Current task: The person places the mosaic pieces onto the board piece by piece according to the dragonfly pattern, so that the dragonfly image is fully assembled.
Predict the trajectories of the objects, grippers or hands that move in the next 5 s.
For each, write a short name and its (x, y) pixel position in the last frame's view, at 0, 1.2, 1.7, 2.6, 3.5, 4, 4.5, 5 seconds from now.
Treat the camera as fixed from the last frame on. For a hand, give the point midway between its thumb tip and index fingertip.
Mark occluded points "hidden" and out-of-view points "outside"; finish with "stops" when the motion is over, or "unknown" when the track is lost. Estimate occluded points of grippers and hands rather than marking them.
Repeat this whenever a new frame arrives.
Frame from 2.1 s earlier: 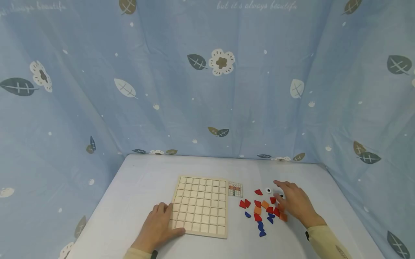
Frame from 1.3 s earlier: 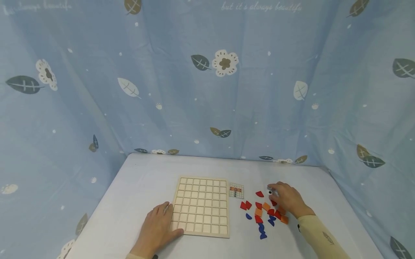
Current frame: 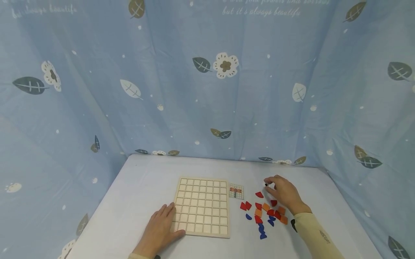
white eye tile: (267, 185) (227, 175) (207, 181) (197, 186) stops
right hand: (265, 188) (224, 177) (204, 183) (193, 189) (191, 190) (192, 190) (196, 188) (213, 190)

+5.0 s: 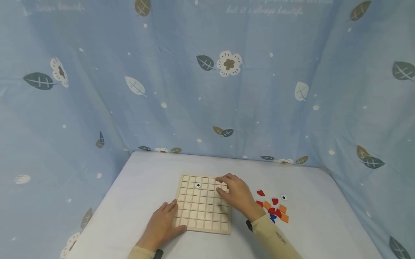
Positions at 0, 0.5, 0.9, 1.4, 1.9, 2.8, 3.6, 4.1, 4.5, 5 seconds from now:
right hand: (215, 187) (254, 187) (280, 194) (289, 200) (289, 201) (286, 202) stops

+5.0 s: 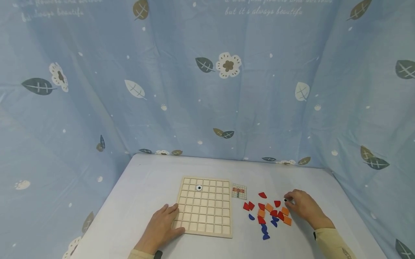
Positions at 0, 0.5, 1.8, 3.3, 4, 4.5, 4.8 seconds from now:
white eye tile: (286, 200) (279, 193) (228, 180) (205, 189) stops
right hand: (286, 205) (279, 197) (227, 183) (203, 192) stops

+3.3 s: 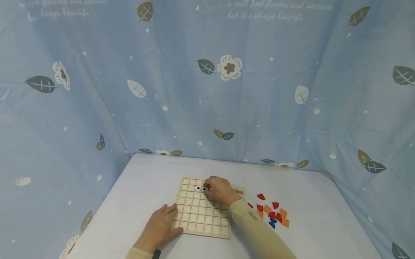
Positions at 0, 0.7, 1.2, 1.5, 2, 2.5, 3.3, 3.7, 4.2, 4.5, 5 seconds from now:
right hand: (202, 192) (202, 191) (202, 192) (202, 190) (216, 180) (240, 180) (260, 199) (262, 202) (261, 205) stops

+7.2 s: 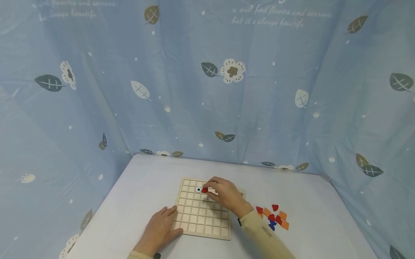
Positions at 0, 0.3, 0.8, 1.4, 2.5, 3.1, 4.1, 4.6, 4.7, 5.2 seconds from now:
red quarter-circle tile: (205, 190) (199, 192) (198, 195) stops
right hand: (203, 193) (197, 195) (195, 198) (195, 199) (195, 200) (208, 199) (257, 205) (263, 211) (262, 211) (275, 211)

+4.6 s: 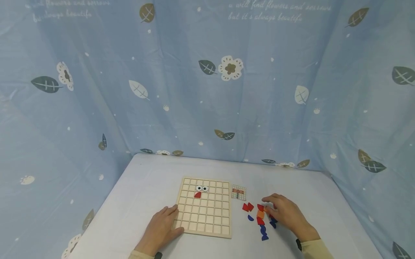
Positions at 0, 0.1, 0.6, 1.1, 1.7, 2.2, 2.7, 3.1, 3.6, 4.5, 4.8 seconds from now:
red quarter-circle tile: (272, 215) (272, 215) (272, 215) (272, 215) (271, 217) (270, 219) (269, 218) (258, 209) (237, 195) (211, 191) (207, 193)
right hand: (263, 209) (262, 210) (275, 209) (274, 221) (272, 223) (269, 226) (268, 224) (256, 213) (235, 199) (208, 194) (204, 196)

